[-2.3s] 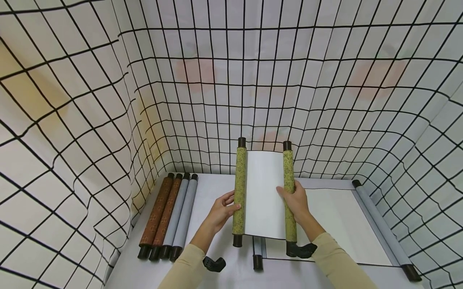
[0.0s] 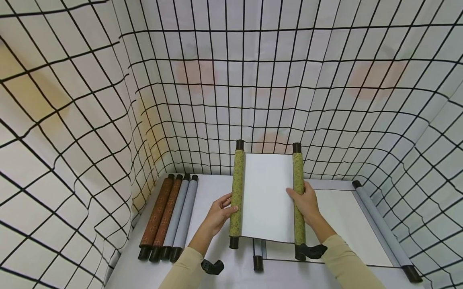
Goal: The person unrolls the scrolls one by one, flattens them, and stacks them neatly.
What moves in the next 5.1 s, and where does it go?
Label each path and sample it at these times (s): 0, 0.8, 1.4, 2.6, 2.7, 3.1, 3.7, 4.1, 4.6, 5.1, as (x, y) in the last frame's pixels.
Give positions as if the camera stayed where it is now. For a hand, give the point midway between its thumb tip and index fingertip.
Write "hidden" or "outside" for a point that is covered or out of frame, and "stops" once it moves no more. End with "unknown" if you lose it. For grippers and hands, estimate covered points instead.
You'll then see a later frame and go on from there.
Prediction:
green patterned scroll: (268, 197) (270, 199) (269, 199) (271, 204) stops
right hand: (296, 183) (300, 183) (306, 183) (311, 184) (312, 184) (313, 184) (314, 185) (317, 187) stops

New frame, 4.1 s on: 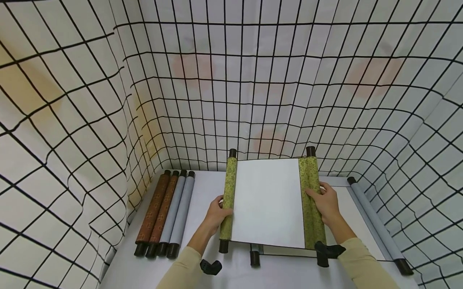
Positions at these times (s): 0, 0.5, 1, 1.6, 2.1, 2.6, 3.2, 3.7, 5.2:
left hand: (234, 203) (234, 202) (233, 202) (229, 199) (230, 202) (225, 198) (226, 197) (224, 197) (218, 196)
right hand: (313, 183) (314, 184) (315, 183) (318, 184) (322, 186) (327, 185) (331, 185) (333, 187) (338, 187)

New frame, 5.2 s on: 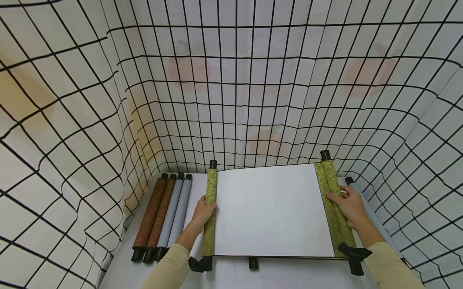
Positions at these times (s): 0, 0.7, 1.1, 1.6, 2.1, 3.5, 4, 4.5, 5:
green patterned scroll: (271, 210) (272, 210) (273, 211) (273, 214) (273, 215) (289, 217) (296, 216) (294, 218) (297, 220)
left hand: (216, 199) (216, 200) (215, 199) (215, 198) (213, 200) (222, 197) (230, 197) (233, 201) (237, 203)

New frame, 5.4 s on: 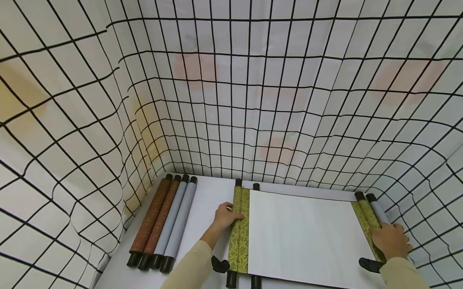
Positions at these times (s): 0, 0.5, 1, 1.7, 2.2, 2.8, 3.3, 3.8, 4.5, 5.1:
left hand: (242, 210) (243, 211) (244, 215) (234, 203) (232, 200) (217, 196) (196, 196) (177, 199) (167, 209) (171, 213)
right hand: (378, 227) (380, 226) (379, 225) (381, 217) (365, 209) (334, 193) (300, 186) (267, 184) (216, 201) (186, 227)

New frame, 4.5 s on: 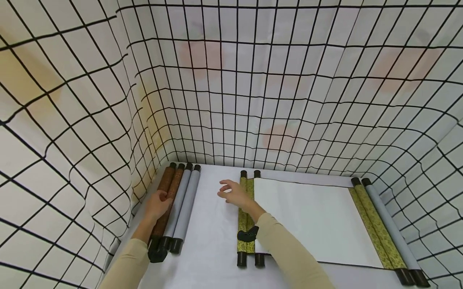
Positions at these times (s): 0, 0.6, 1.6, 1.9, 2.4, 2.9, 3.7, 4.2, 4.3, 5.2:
light gray-blue scroll: (183, 207) (183, 207) (183, 204) (185, 200) (188, 195) (203, 190) (234, 189) (245, 189) (246, 189) (255, 195)
left hand: (174, 196) (178, 200) (181, 201) (181, 195) (188, 194) (204, 191) (235, 190) (245, 191) (246, 191) (252, 195)
right hand: (221, 187) (193, 213) (192, 210) (192, 207) (198, 204) (212, 198) (238, 195) (252, 197) (254, 196) (261, 197)

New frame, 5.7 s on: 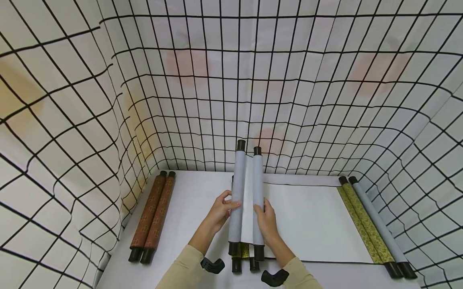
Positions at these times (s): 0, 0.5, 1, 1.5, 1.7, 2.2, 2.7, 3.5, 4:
right hand: (259, 200) (258, 200) (265, 198) (264, 197) (266, 197) (270, 194) (270, 197) (275, 192) (278, 192)

